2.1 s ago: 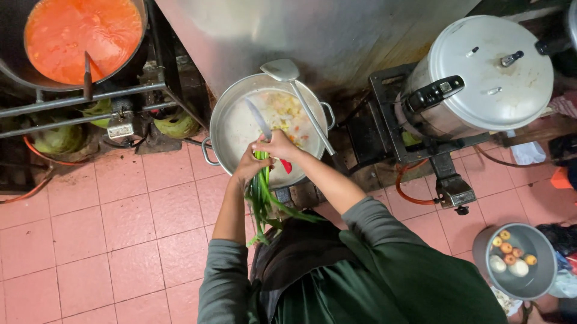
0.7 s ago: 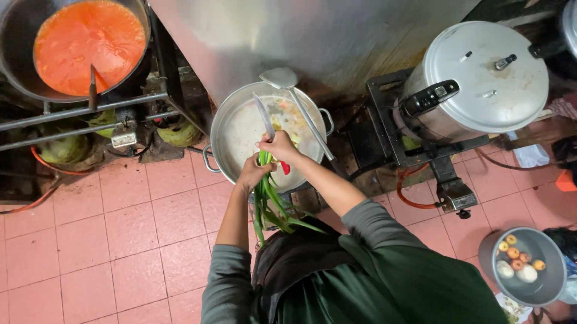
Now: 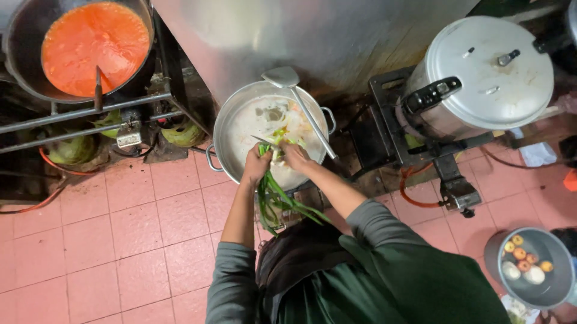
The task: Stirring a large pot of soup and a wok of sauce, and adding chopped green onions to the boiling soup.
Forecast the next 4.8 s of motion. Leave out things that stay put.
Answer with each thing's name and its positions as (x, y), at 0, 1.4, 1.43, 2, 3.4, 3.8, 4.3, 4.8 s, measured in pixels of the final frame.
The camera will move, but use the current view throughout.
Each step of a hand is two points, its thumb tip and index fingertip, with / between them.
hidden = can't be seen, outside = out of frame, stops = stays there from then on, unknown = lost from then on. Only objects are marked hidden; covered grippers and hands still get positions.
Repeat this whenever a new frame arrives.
red-handled kitchen knife: (271, 144) (271, 137) (273, 133) (269, 123) (256, 145) (255, 147) (266, 135) (256, 145)
right hand: (279, 151)/(277, 145) (277, 146)/(275, 137) (275, 148)/(274, 130) (260, 134)/(265, 135) (269, 143)/(267, 145) (274, 150)/(268, 147) (256, 150)/(263, 148) (278, 152)/(254, 142)

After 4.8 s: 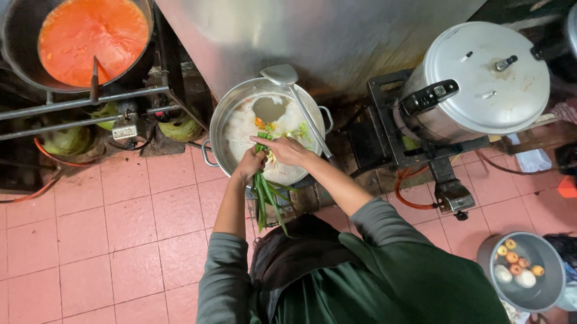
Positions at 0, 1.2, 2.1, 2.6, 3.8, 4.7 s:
red-handled kitchen knife: (254, 143) hidden (253, 143) (272, 136) (255, 147) (267, 136)
right hand: (276, 150)/(252, 139) (271, 137)/(274, 149) (273, 152)/(257, 142) (271, 149)/(272, 126) (279, 153)/(257, 143) (259, 147)/(264, 146)

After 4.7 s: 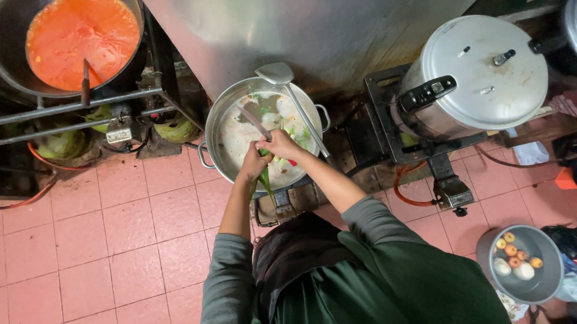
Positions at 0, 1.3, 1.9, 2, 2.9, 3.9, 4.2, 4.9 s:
red-handled kitchen knife: (264, 132) (268, 126) (251, 139) (267, 134) (253, 141) (254, 126) (249, 139) (279, 130)
bunch of green onions: (263, 176) (260, 175) (264, 172) (266, 170) (261, 171) (254, 144) (258, 148) (216, 148)
left hand: (269, 153)/(263, 145) (268, 152)/(262, 148) (264, 148)/(261, 147) (264, 146)/(260, 145) (264, 148)/(266, 147) (257, 145)/(261, 146) (258, 146)/(260, 145) (206, 134)/(212, 134)
right hand: (257, 145)/(262, 143) (259, 138)/(262, 139) (267, 138)/(268, 143) (269, 138)/(271, 142) (267, 141)/(268, 146) (264, 134)/(255, 125) (265, 138)/(263, 140) (277, 141)/(276, 133)

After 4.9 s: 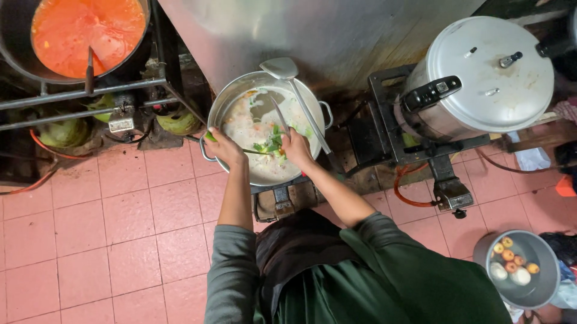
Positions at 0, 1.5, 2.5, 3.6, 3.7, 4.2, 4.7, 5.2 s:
red-handled kitchen knife: (285, 127) (268, 128) (273, 121) (273, 120) (272, 121) (266, 135) (274, 123) (270, 129)
bunch of green onions: (221, 143) (242, 134) (264, 140) (267, 141) (269, 142) hidden hidden hidden
left hand: (211, 129)/(217, 129) (237, 122)/(242, 126) (272, 141)/(264, 131) (267, 141)/(271, 140) (267, 142)/(272, 146) (266, 141)/(267, 141) (262, 142)/(265, 145) (264, 144)/(260, 138)
right hand: (282, 138)/(281, 130) (271, 142)/(271, 139) (264, 132)/(266, 132) (267, 131)/(269, 133) (268, 130)/(271, 128) (276, 128)/(273, 139) (273, 132)/(272, 121) (279, 148)/(274, 128)

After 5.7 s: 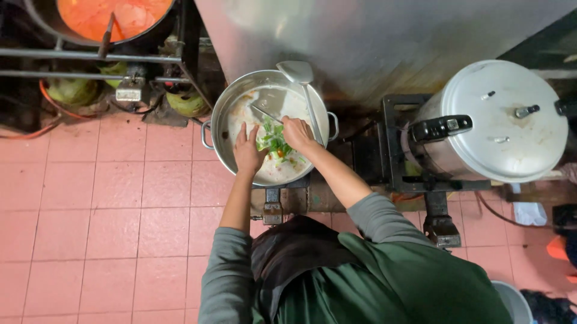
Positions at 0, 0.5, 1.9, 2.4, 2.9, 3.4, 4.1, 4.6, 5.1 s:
red-handled kitchen knife: (275, 119) (256, 156) outside outside outside outside outside outside outside
left hand: (267, 152)/(257, 131) (226, 275)/(204, 272) outside outside outside outside outside outside outside
right hand: (288, 128)/(286, 122) (266, 166)/(263, 154) outside outside outside outside outside outside outside

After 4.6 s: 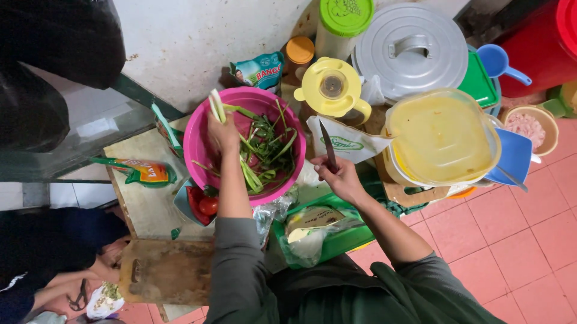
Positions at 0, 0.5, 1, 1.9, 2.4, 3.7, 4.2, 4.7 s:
red-handled kitchen knife: (330, 151) (326, 157) (228, 101) (264, 69) (257, 111) (291, 124) (302, 150) (312, 172)
bunch of green onions: (236, 147) (240, 143) (227, 155) (242, 162) (246, 161) (253, 162) (260, 159) (182, 152)
left hand: (231, 113)/(223, 113) (231, 111)/(225, 111) (220, 127)/(213, 117) (249, 136)/(245, 129) (254, 132)/(248, 122) (265, 139)/(261, 135) (268, 135)/(265, 131) (139, 92)/(124, 80)
right hand: (317, 168)/(314, 164) (311, 171)/(308, 167) (226, 134)/(221, 116) (244, 101)/(247, 101) (256, 139)/(259, 137) (283, 141)/(285, 120) (281, 121)/(283, 116) (320, 188)/(319, 166)

